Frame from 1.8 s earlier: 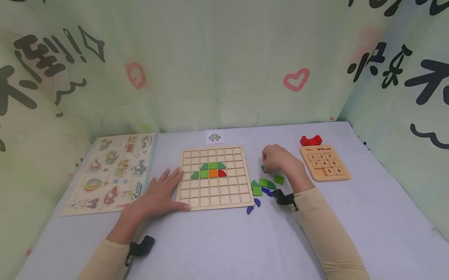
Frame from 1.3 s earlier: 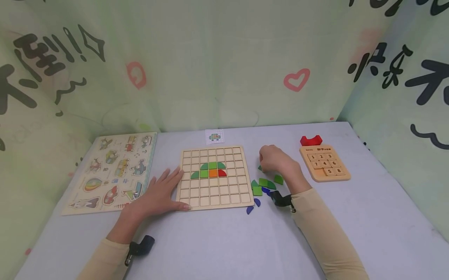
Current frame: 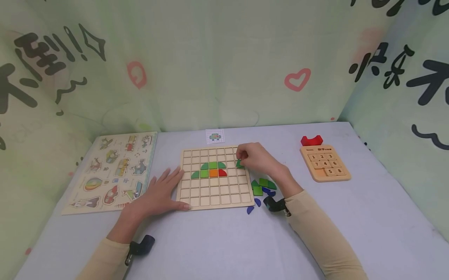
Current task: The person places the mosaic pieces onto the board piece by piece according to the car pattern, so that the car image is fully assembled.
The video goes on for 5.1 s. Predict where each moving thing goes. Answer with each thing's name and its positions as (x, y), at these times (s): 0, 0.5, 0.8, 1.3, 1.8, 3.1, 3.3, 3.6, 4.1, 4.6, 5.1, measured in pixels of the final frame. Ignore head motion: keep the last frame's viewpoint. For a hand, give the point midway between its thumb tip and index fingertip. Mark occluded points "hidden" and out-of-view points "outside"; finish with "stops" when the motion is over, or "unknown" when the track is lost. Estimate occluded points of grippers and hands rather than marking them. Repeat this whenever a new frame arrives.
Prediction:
dark green quarter-circle tile: (240, 164) (231, 170) stops
dark green quarter-circle tile: (255, 184) (255, 184) (255, 184) (255, 184) (255, 184) (254, 182) (254, 182) (254, 181) (242, 171) (221, 177) (200, 183)
right hand: (245, 162) (237, 167) (236, 170) (241, 172) (259, 182) (259, 178) (259, 177) (257, 175) (245, 170) (226, 175) (206, 180)

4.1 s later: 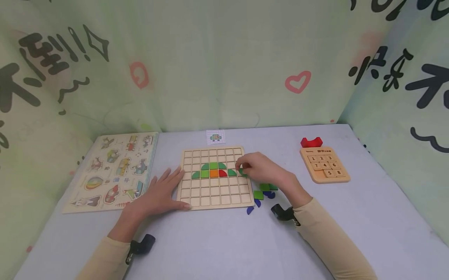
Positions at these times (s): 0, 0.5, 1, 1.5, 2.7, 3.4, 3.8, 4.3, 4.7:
dark green quarter-circle tile: (242, 172) (221, 177) (200, 184) (195, 182) stops
right hand: (245, 170) (226, 175) (206, 180) (204, 180) (208, 178) (239, 174) (258, 187) (264, 192) (263, 191)

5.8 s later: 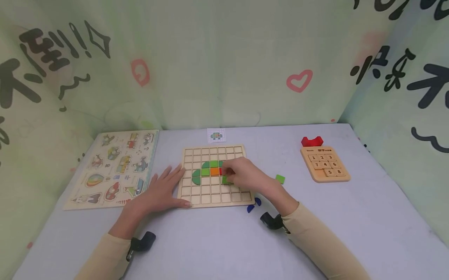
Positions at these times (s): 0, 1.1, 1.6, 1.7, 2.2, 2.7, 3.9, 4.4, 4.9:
light green square tile: (227, 180) (205, 180) stops
light green square tile: (266, 184) (266, 184) (266, 184) (266, 185) (265, 185) (264, 185) (262, 182) (259, 178) (237, 171)
right hand: (231, 178) (214, 179) (221, 180) (224, 178) (244, 176) (264, 182) (267, 180) (263, 176) (244, 169)

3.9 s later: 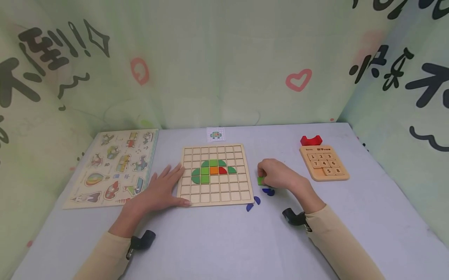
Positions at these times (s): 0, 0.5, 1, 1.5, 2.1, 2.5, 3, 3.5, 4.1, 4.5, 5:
light green square tile: (262, 181) (258, 177) (236, 170) (218, 174) (215, 179) stops
right hand: (266, 179) (262, 175) (244, 168) (226, 172) (224, 178) (228, 177) (246, 174) (264, 173) (281, 174) (281, 176) (279, 173)

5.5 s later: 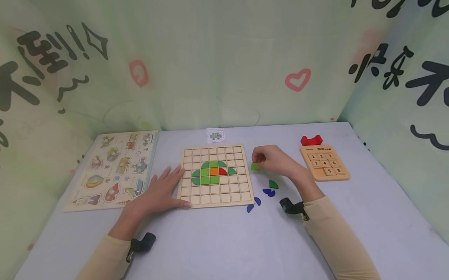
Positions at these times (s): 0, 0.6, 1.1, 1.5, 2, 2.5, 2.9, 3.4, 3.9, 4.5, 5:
light green square tile: (255, 166) (233, 172) (224, 178) stops
dark green quarter-circle tile: (274, 184) (274, 184) (274, 184) (274, 184) (274, 184) (274, 184) (272, 184) (272, 184) (263, 178) (239, 176) (233, 178)
right hand: (260, 165) (239, 171) (230, 175) (230, 178) (240, 177) (265, 176) (275, 183) (276, 183) (269, 175) (246, 172) (239, 175)

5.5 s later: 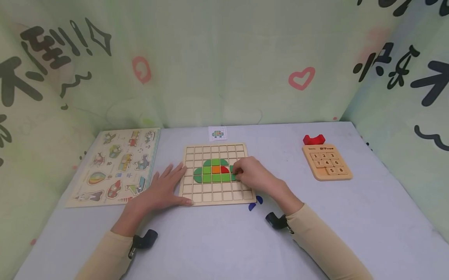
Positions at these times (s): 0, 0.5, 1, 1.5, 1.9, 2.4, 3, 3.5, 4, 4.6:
blue semicircle tile: (260, 200) (260, 200) (260, 200) (260, 200) (259, 199) (257, 199) (257, 200) (252, 192) (229, 184) (224, 189)
right hand: (240, 175) (240, 176) (249, 180) (260, 195) (264, 199) (266, 198) (268, 197) (261, 193) (238, 186) (233, 189)

